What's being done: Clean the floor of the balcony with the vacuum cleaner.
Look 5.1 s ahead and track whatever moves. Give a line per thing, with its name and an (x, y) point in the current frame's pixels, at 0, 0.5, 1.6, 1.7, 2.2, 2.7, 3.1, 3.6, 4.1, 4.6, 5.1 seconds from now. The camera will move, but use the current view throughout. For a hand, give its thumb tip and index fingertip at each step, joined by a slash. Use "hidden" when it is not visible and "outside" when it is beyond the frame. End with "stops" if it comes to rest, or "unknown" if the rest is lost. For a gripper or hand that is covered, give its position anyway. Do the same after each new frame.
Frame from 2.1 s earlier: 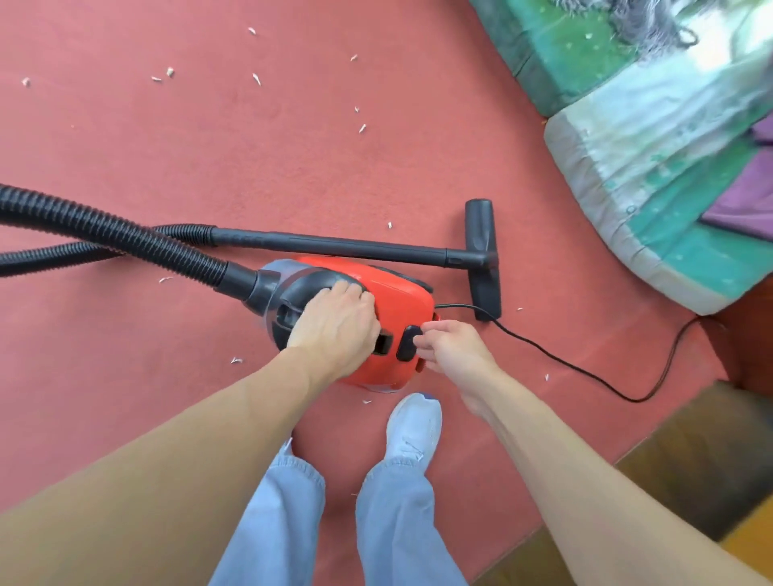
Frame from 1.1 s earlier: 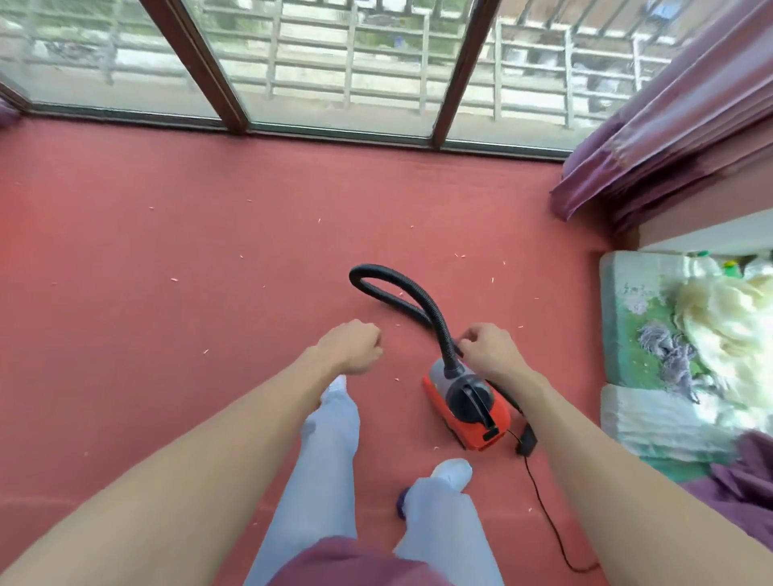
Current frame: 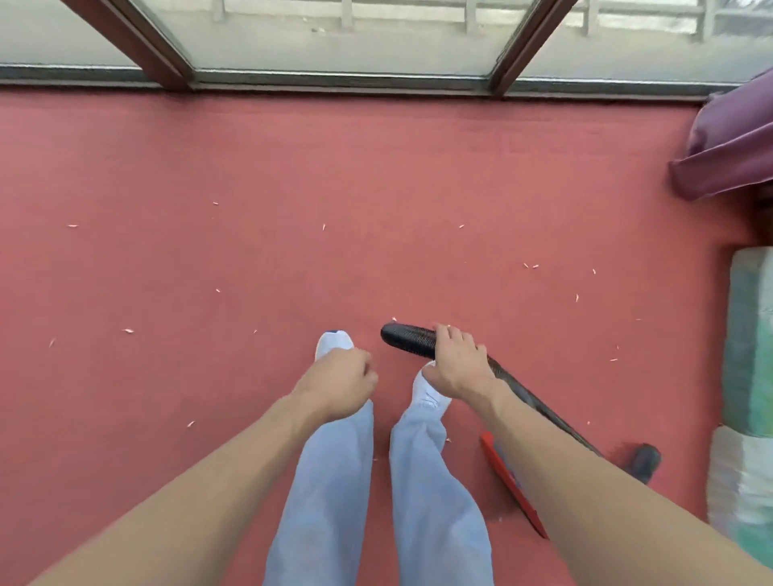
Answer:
black vacuum hose with wand and floor nozzle: (425, 342) (478, 360) (531, 361) (537, 360) (506, 309) (468, 318) (494, 376) (517, 391) (732, 257) (579, 340) (512, 374)
left hand: (356, 371)/(355, 388) (386, 342)/(384, 350) outside outside outside unknown
right hand: (433, 367)/(439, 328) (425, 376)/(429, 370) (679, 433)/(670, 460) (738, 490)/(733, 519) unknown

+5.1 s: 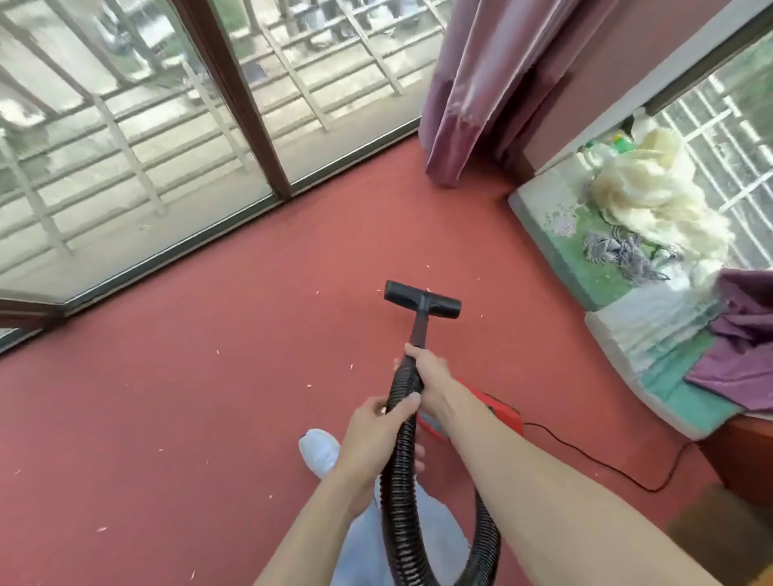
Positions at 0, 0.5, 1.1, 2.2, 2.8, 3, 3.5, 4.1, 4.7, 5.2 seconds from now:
black vacuum hose with wand and floor nozzle: (408, 372) (407, 353) (411, 331) (456, 346) (448, 350) (434, 343) (366, 355) (340, 359) (324, 349) (338, 372)
left hand: (418, 397)/(410, 413) (417, 368)/(417, 384) (384, 363)/(383, 378) (436, 374)/(439, 368) (434, 404)/(427, 385) (428, 390)/(417, 382) (357, 414)/(355, 415) (332, 430)/(345, 422) (311, 411)/(318, 413) (303, 419)/(324, 412)
right hand: (399, 351)/(402, 359) (407, 345)/(405, 352) (423, 318)/(418, 324) (460, 326)/(446, 332) (453, 334)/(443, 339) (437, 326)/(436, 336) (371, 332)/(368, 339) (344, 335)/(350, 346) (332, 327)/(345, 335) (351, 354)/(348, 358)

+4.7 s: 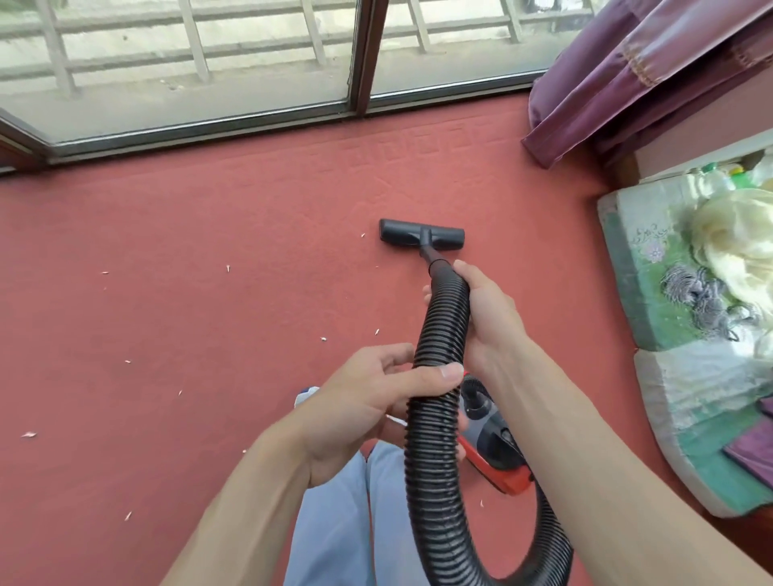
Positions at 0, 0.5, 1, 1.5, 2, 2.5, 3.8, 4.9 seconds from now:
black vacuum hose with wand and floor nozzle: (449, 290) (467, 327) (465, 304) (469, 325) (469, 314) (437, 325) (410, 389) outside
left hand: (460, 374)/(455, 380) (446, 382)/(459, 380) (452, 361)/(459, 374) (477, 395)/(476, 416) (485, 385)/(482, 405) (459, 430)/(462, 431) (428, 491)/(440, 502) outside
right hand: (447, 266)/(443, 285) (465, 311)/(454, 315) (465, 282)/(456, 289) (467, 303)/(454, 314) (464, 289)/(445, 307) (432, 297)/(419, 307) (398, 355)/(396, 356) (438, 537)/(434, 531)

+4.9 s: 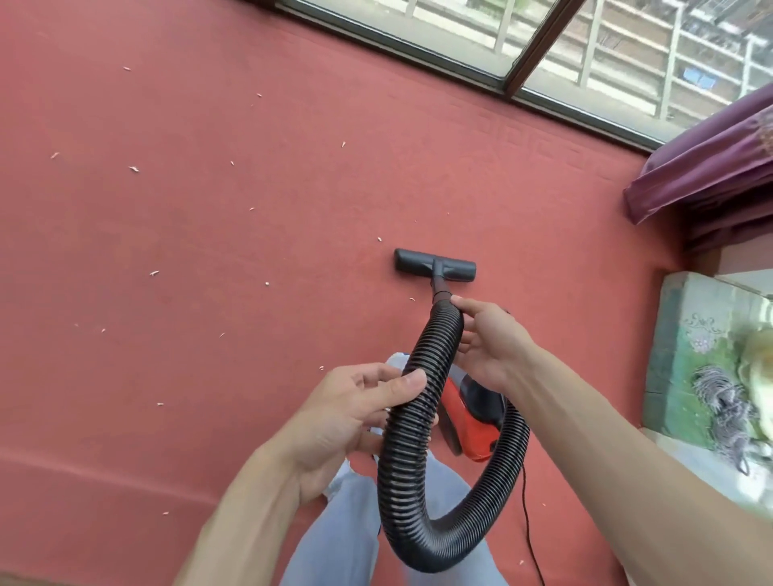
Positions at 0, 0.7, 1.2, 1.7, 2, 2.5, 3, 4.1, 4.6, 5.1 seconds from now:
black vacuum hose with wand and floor nozzle: (446, 320) (455, 306) (442, 307) (414, 359) (398, 348) (399, 442) (414, 429) outside outside (282, 507)
left hand: (433, 381)/(428, 394) (450, 361)/(440, 375) (441, 366)/(437, 378) (407, 452)/(400, 450) (389, 426)/(396, 431) (368, 576)/(370, 548) (395, 543)/(398, 532) outside outside outside
right hand: (444, 303)/(437, 313) (453, 289)/(448, 298) (441, 288)/(438, 299) (412, 335)/(406, 344) (396, 322)/(396, 331) (401, 404)/(397, 405) (416, 397)/(411, 396) (344, 576)/(360, 565) (309, 562)/(324, 551) (283, 455)/(299, 451)

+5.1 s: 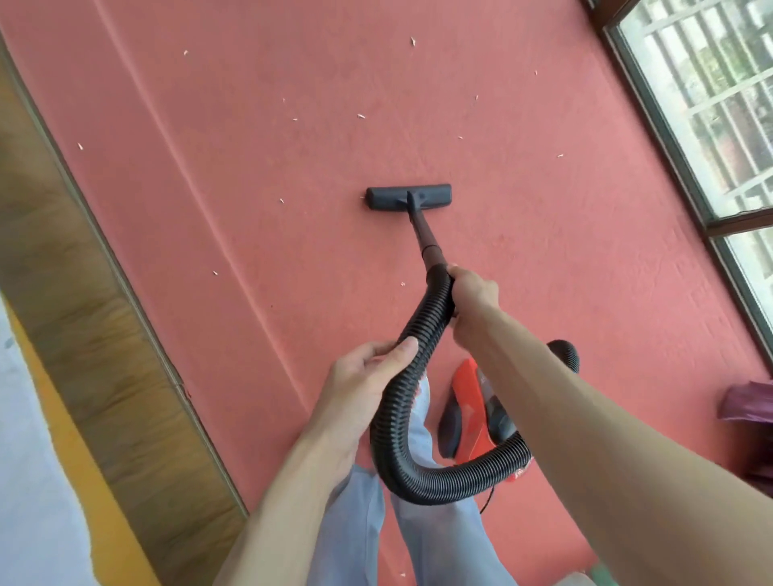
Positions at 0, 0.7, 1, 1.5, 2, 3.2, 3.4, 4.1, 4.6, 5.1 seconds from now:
black vacuum hose with wand and floor nozzle: (438, 288) (462, 216) (425, 257) (363, 311) (327, 354) (483, 270) (535, 203) (590, 127) outside outside
left hand: (418, 342)/(421, 357) (449, 254)/(438, 269) (405, 317)/(387, 323) (321, 364)/(315, 379) (273, 404)/(258, 419) (477, 269)/(437, 303) (538, 178)/(500, 228) (609, 84)/(567, 126) outside/(616, 3) outside
right hand: (442, 268)/(444, 280) (460, 203)/(455, 222) (426, 249)/(423, 270) (379, 300)/(384, 316) (348, 353)/(347, 361) (480, 276)/(468, 288) (528, 203)/(514, 219) (579, 144)/(566, 153) (629, 16)/(608, 40) outside/(592, 9)

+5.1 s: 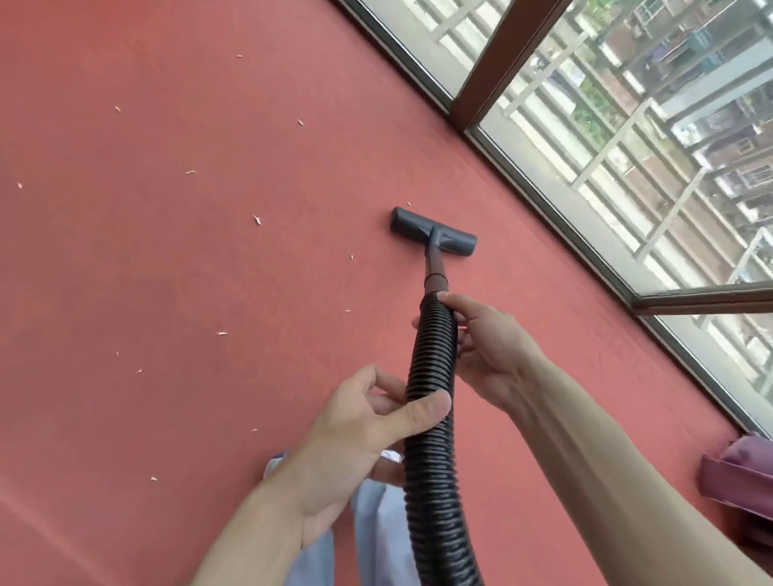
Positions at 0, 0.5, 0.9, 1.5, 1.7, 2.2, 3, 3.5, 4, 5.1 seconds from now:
black vacuum hose with wand and floor nozzle: (437, 317) (426, 292) (406, 279) (371, 353) (342, 394) (282, 482) (244, 535) outside outside outside
left hand: (452, 402)/(419, 400) (448, 391)/(429, 387) (425, 339)/(418, 354) (363, 425)/(372, 441) (330, 522)/(331, 509) outside outside outside outside outside
right hand: (433, 300)/(425, 315) (424, 283)/(413, 304) (401, 264)/(401, 281) (368, 325)/(368, 336) (345, 355)/(348, 363) (294, 431)/(308, 438) (259, 485)/(271, 495) outside outside outside

